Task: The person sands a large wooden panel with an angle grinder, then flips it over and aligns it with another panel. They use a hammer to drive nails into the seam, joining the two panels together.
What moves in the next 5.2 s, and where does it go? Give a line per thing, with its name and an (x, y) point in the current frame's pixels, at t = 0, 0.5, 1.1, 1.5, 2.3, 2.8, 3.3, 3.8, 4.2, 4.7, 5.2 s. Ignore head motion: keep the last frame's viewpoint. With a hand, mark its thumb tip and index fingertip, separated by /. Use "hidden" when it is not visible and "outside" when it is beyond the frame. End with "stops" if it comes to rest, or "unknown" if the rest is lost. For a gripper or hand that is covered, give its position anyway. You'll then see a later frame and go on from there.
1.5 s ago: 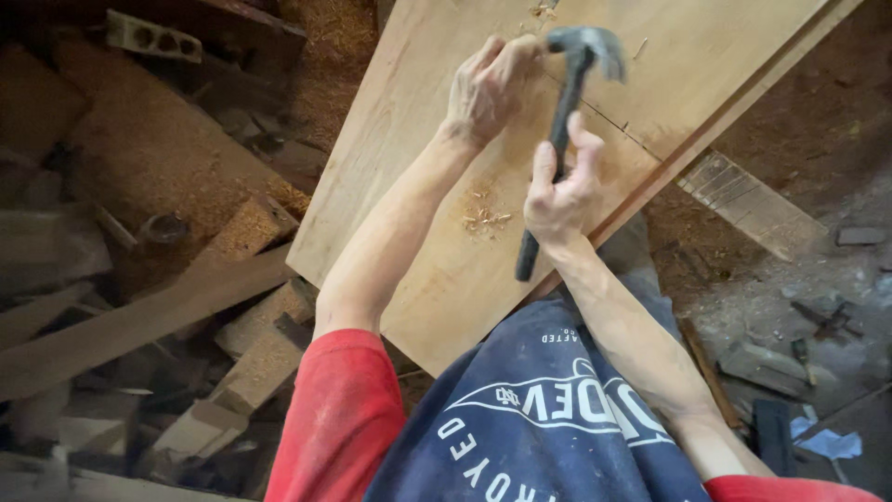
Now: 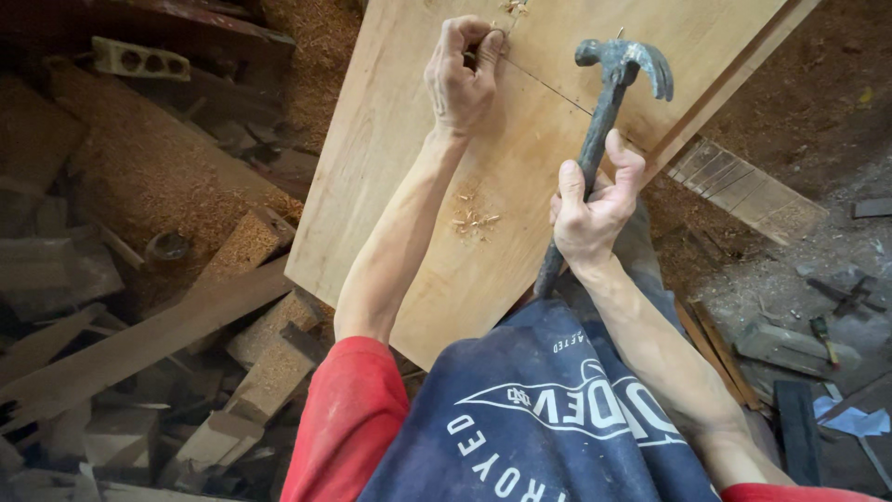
claw hammer: (596, 139) (566, 132) (535, 124) (552, 124) (574, 129) (584, 124) (574, 139) (542, 130) (520, 126) (540, 120) (698, 136)
left hand: (499, 34)/(484, 28) (511, 50)/(505, 48) (507, 63)/(506, 43) (508, 64)/(507, 44) (505, 76)/(511, 51) (469, 57)/(469, 24) (467, 63)/(466, 24) (461, 56)/(454, 16) (463, 59)/(457, 21) (459, 57)/(453, 19) (600, 73)/(591, 48)
right hand: (567, 167)/(610, 137) (539, 160)/(579, 126) (524, 143)/(553, 118) (534, 145)/(561, 120) (539, 145)/(567, 119) (532, 140)/(559, 116) (527, 149)/(554, 127) (520, 131)/(541, 113) (515, 143)/(535, 114) (520, 132)/(535, 103) (677, 145)/(715, 107)

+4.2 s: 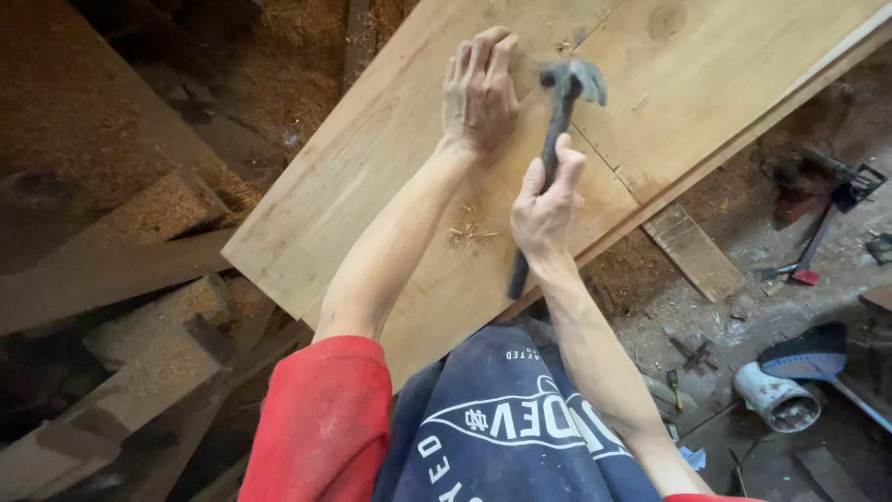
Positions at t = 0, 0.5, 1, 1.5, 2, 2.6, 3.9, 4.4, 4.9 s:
claw hammer: (552, 153) (577, 153) (699, 197) (727, 167) (659, 120) (664, 93) (641, 54) (643, 59) (653, 18)
left hand: (501, 80)/(509, 43) (498, 77)/(507, 40) (619, 128)/(618, 105) (609, 149)/(614, 128) (532, 95)/(529, 91) (533, 68)/(534, 87) unknown
right hand: (544, 168)/(568, 147) (555, 159)/(577, 136) (684, 201)/(715, 178) (712, 175)/(737, 144) (646, 135)/(661, 94) (642, 102)/(656, 59) (603, 57)/(591, 17) (607, 57)/(596, 20) (599, 30)/(607, 16)

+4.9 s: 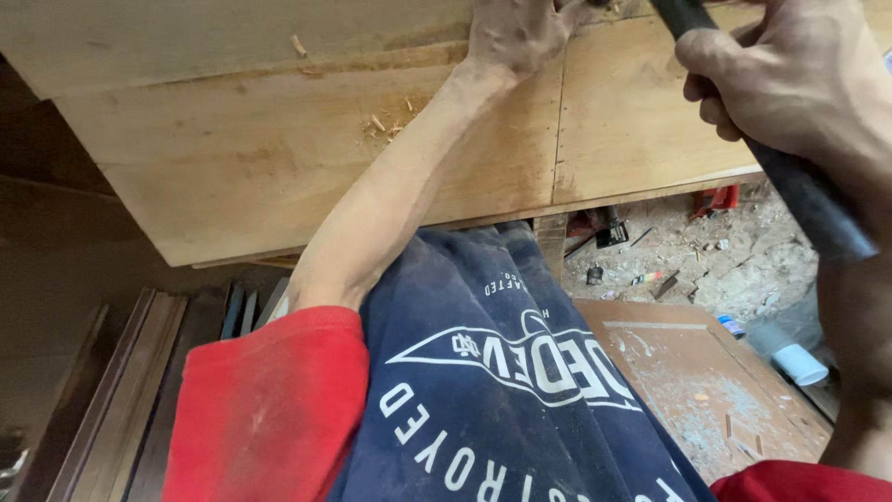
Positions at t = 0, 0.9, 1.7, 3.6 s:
claw hammer: (732, 77) (712, 83) (703, 96) (678, 167)
left hand: outside (552, 7)/outside outside (682, 124)/(728, 100)
right hand: (692, 43)/(699, 31) (693, 46)/(691, 10) (676, 71)/(686, 44) unknown

